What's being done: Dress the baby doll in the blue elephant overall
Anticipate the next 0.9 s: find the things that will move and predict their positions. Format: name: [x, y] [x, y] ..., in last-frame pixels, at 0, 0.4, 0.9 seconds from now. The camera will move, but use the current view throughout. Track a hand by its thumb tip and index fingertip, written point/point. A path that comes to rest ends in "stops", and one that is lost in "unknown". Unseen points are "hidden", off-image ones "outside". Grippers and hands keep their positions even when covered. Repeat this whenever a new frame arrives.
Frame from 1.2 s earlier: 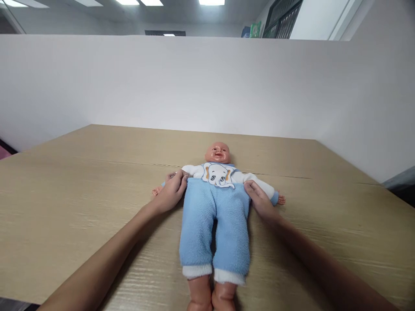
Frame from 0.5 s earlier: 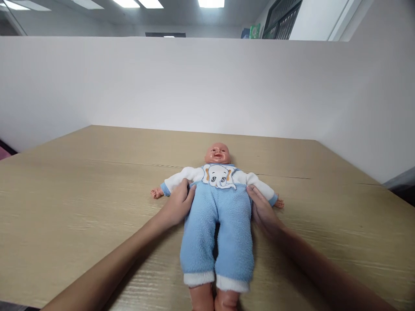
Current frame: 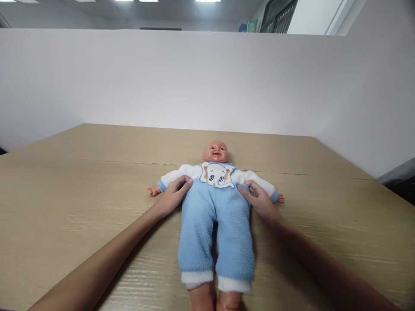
left hand: [193, 180]/[191, 189] [192, 181]/[190, 186] [248, 183]/[246, 170]
right hand: [238, 187]/[243, 192] [252, 190]/[256, 183] [266, 192]/[271, 181]

